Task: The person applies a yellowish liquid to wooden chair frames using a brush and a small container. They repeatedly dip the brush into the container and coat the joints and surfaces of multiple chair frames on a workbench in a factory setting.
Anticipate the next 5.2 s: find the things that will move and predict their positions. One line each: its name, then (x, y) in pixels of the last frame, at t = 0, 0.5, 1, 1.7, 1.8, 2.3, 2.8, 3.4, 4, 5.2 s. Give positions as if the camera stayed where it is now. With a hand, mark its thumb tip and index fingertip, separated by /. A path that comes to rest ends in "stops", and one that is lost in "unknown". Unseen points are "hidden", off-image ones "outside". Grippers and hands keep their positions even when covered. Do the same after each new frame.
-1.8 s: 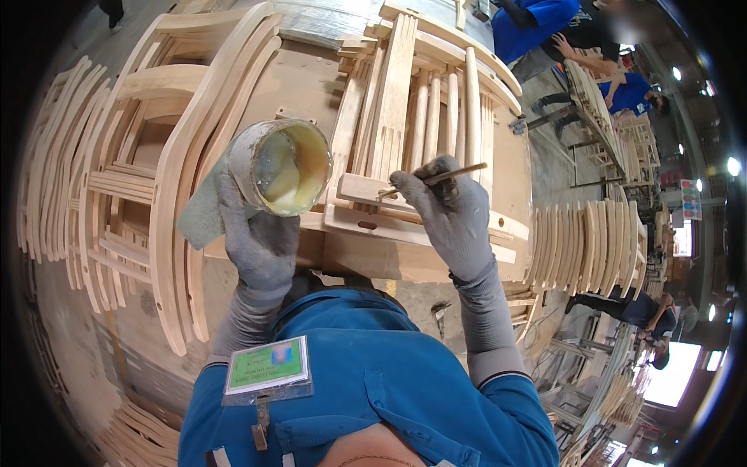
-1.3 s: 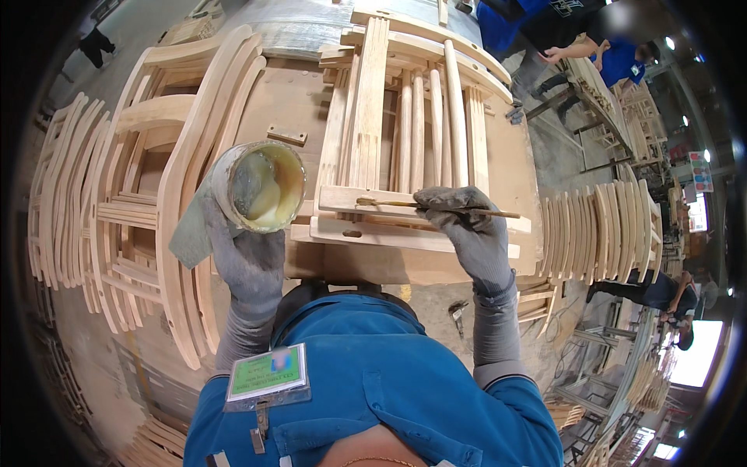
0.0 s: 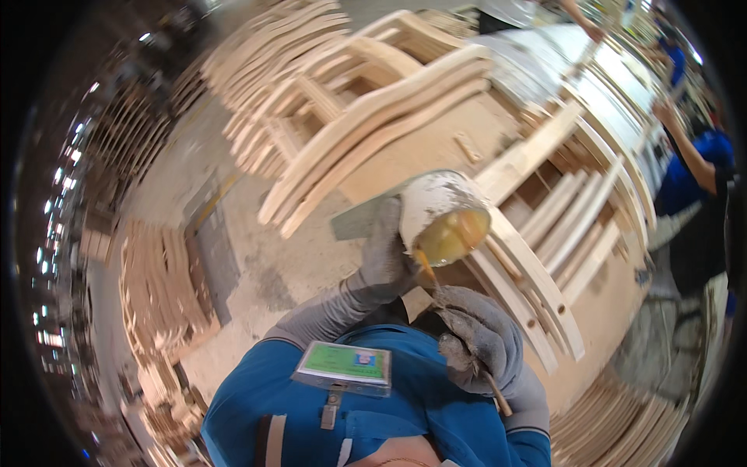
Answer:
small white glue container: (444, 218) (319, 244) (180, 275) (159, 316) (162, 315) (163, 354) (164, 376) (141, 362) (138, 286) (167, 149)
thin wooden brush: (465, 335) (361, 303) (215, 306) (170, 283) (181, 250) (168, 244) (158, 257) (138, 281) (155, 241) (159, 154)
gray-green sandpaper sheet: (364, 217) (262, 242) (170, 309) (165, 342) (164, 340) (171, 382) (165, 399) (135, 374) (126, 289) (155, 149)
left hand: (381, 202)/(434, 193) (277, 232)/(303, 217) (167, 296)/(171, 278) (156, 332)/(158, 319) (157, 332)/(159, 318) (166, 375)/(161, 351) (163, 392)/(156, 376) (143, 353)/(139, 355) (139, 284)/(137, 280) (168, 162)/(162, 142)
right hand: (430, 342)/(443, 313) (338, 287)/(333, 276) (214, 310)/(211, 300) (172, 291)/(173, 290) (181, 257)/(180, 257) (172, 247)/(173, 246) (157, 261)/(159, 262) (140, 282)/(136, 282) (155, 243)/(148, 239) (160, 158)/(158, 149)

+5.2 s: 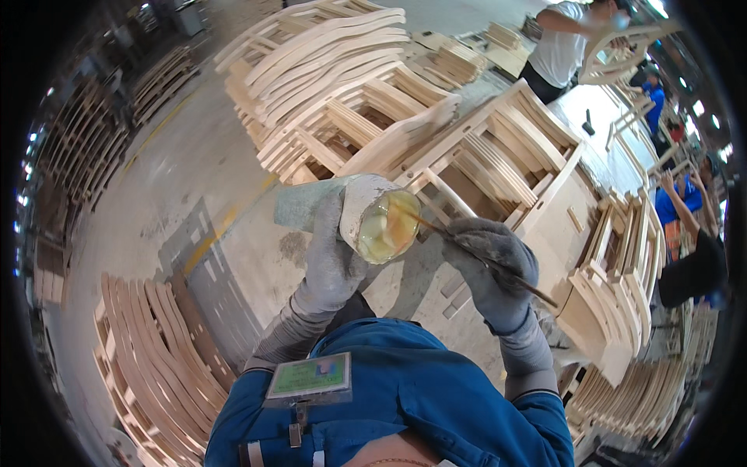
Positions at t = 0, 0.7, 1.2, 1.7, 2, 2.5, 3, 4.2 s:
small white glue container: (381, 218) (368, 111) (392, 135) (376, 142) (363, 132) (366, 135) (357, 147) (329, 152)
thin wooden brush: (479, 257) (379, 179) (414, 169) (412, 166) (388, 167) (391, 178) (404, 162) (428, 169)
gray-green sandpaper sheet: (303, 204) (313, 110) (340, 118) (333, 132) (318, 129) (322, 130) (317, 137) (293, 141)
left hand: (382, 250)/(344, 191) (331, 110)/(359, 102) (361, 116)/(380, 119) (358, 145)/(353, 132) (334, 127)/(351, 123) (334, 134)/(350, 123) (353, 156)/(339, 137) (332, 162)/(313, 144)
right hand: (448, 259)/(462, 240) (375, 191)/(376, 176) (410, 175)/(425, 173) (406, 174)/(414, 165) (381, 171)/(384, 170) (390, 181)/(399, 179) (413, 162)/(419, 160) (418, 167)/(423, 169)

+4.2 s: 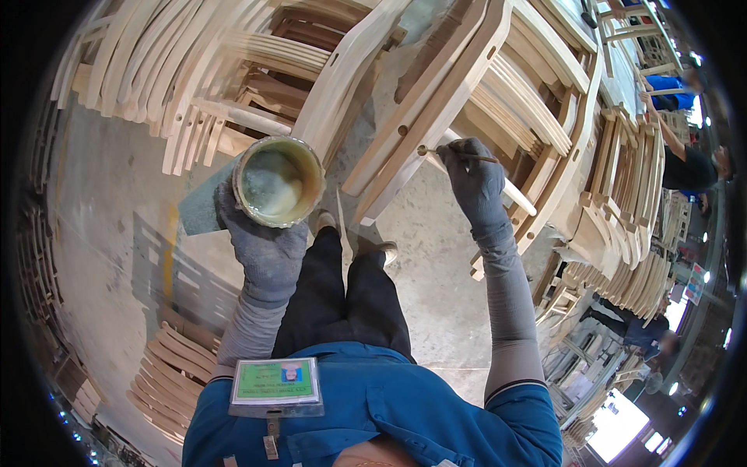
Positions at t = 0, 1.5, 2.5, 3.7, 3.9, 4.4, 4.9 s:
small white glue container: (278, 182) (469, 223) (397, 182) (460, 210) (461, 207) (494, 189) (465, 129)
thin wooden brush: (460, 155) (510, 328) (552, 262) (546, 284) (512, 295) (529, 292) (580, 105)
gray-green sandpaper sheet: (205, 204) (392, 231) (333, 175) (377, 203) (373, 206) (407, 185) (407, 116)
left hand: (296, 206)/(238, 176) (428, 263)/(429, 210) (365, 170)/(377, 152) (407, 199)/(433, 177) (400, 197)/(439, 173) (442, 186)/(467, 157) (427, 113)/(443, 104)
right hand: (442, 152)/(450, 153) (503, 339)/(517, 332) (551, 253)/(551, 253) (526, 282)/(544, 273) (491, 294)/(512, 289) (513, 301)/(534, 293) (589, 111)/(583, 107)

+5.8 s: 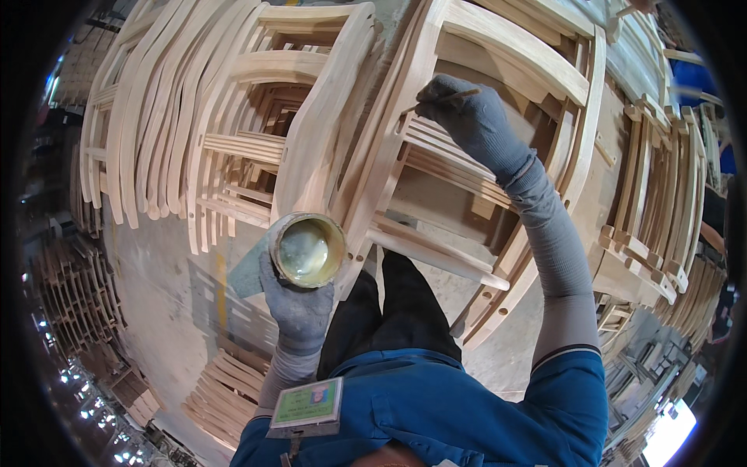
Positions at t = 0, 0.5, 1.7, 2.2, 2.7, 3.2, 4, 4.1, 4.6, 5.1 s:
small white glue container: (307, 250) (308, 236) (340, 265) (320, 227) (285, 215) (280, 214) (288, 239) (304, 249) (505, 378) (577, 420)
thin wooden brush: (441, 100) (453, 83) (420, 358) (562, 270) (595, 218) (584, 219) (562, 262) (568, 277) (555, 404) (550, 450)
gray-green sandpaper sheet: (249, 271) (245, 262) (256, 295) (250, 244) (225, 234) (219, 234) (223, 255) (232, 263) (442, 373) (568, 415)
left hand: (296, 263)/(283, 235) (263, 247)/(284, 215) (269, 291)/(291, 252) (272, 234)/(298, 205) (261, 236)/(258, 205) (239, 229)/(251, 202) (241, 246)/(263, 218) (252, 256)/(278, 226) (472, 383)/(489, 355) (580, 417)/(589, 407)
right hand: (420, 115)/(428, 109) (441, 89)/(438, 82) (413, 372)/(417, 352) (584, 292)/(582, 283) (587, 208)/(590, 217) (575, 208)/(582, 219) (561, 269)/(554, 266) (566, 281)/(561, 278) (551, 402)/(558, 400) (551, 450)/(554, 445)

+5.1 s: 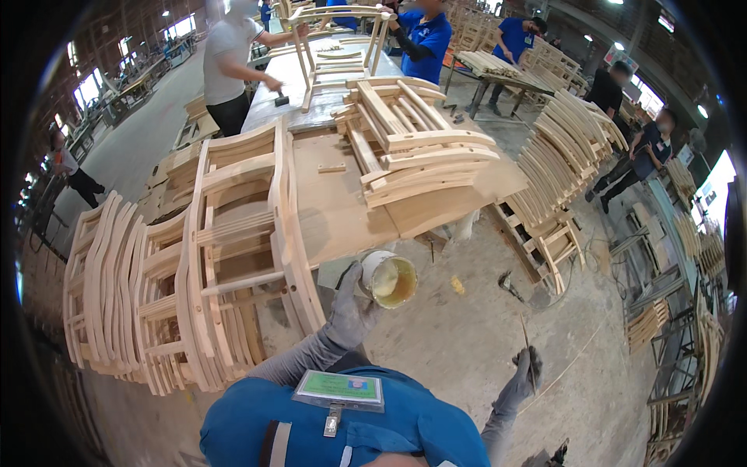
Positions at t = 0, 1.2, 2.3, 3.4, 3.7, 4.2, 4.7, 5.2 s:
small white glue container: (388, 279) (368, 143) (388, 140) (392, 138) (389, 138) (392, 138) (391, 141) (388, 143)
thin wooden brush: (529, 356) (502, 178) (516, 171) (497, 190) stops
gray-green sandpaper sheet: (335, 274) (332, 145) (371, 148) (377, 147) (373, 148) (375, 147) (375, 150) (372, 154)
left hand: (355, 266)/(379, 259) (344, 139)/(357, 135) (375, 145)/(372, 134) (381, 141)/(377, 131) (377, 142)/(374, 131) (380, 141)/(377, 131) (379, 144)/(376, 133) (376, 149)/(372, 139)
right hand: (527, 354)/(527, 349) (498, 172)/(498, 168) (504, 169)/(510, 161) (485, 205)/(489, 195) stops

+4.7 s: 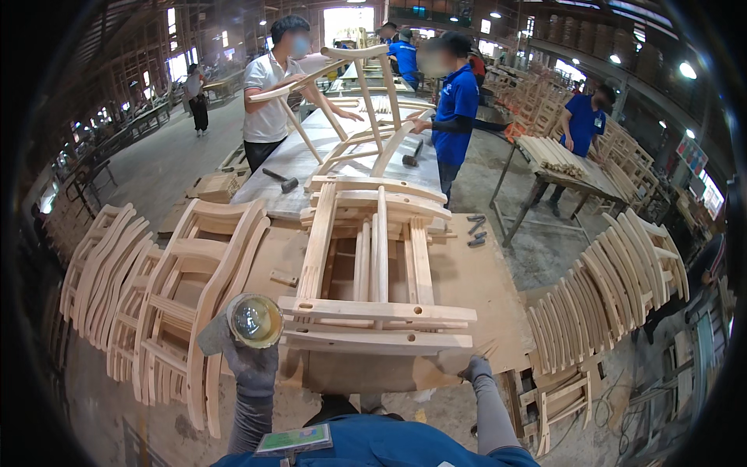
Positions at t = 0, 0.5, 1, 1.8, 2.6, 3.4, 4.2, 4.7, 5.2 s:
small white glue container: (253, 320) (252, 321) (249, 324) (244, 327) (302, 337) (347, 318) (355, 312) (322, 317) (321, 318)
thin wooden brush: (483, 355) (486, 356) (486, 355) (489, 356) (489, 347) (427, 341) (412, 350) (440, 315) (435, 318)
gray-green sandpaper sheet: (214, 335) (212, 336) (209, 341) (206, 343) (254, 345) (289, 334) (301, 330) (276, 331) (274, 333)
left hand: (221, 328)/(237, 305) (219, 332)/(233, 310) (217, 334)/(231, 312) (213, 339)/(226, 316) (276, 344)/(284, 319) (313, 334)/(316, 300) (310, 316)/(331, 300) (288, 320)/(301, 304) (285, 322)/(297, 306)
right hand: (458, 374)/(468, 361) (459, 374)/(472, 359) (459, 372)/(472, 358) (462, 372)/(474, 357) (486, 346)/(489, 337) (405, 344)/(411, 332) (426, 353)/(429, 348) (427, 315)/(431, 319) (421, 322)/(427, 323)

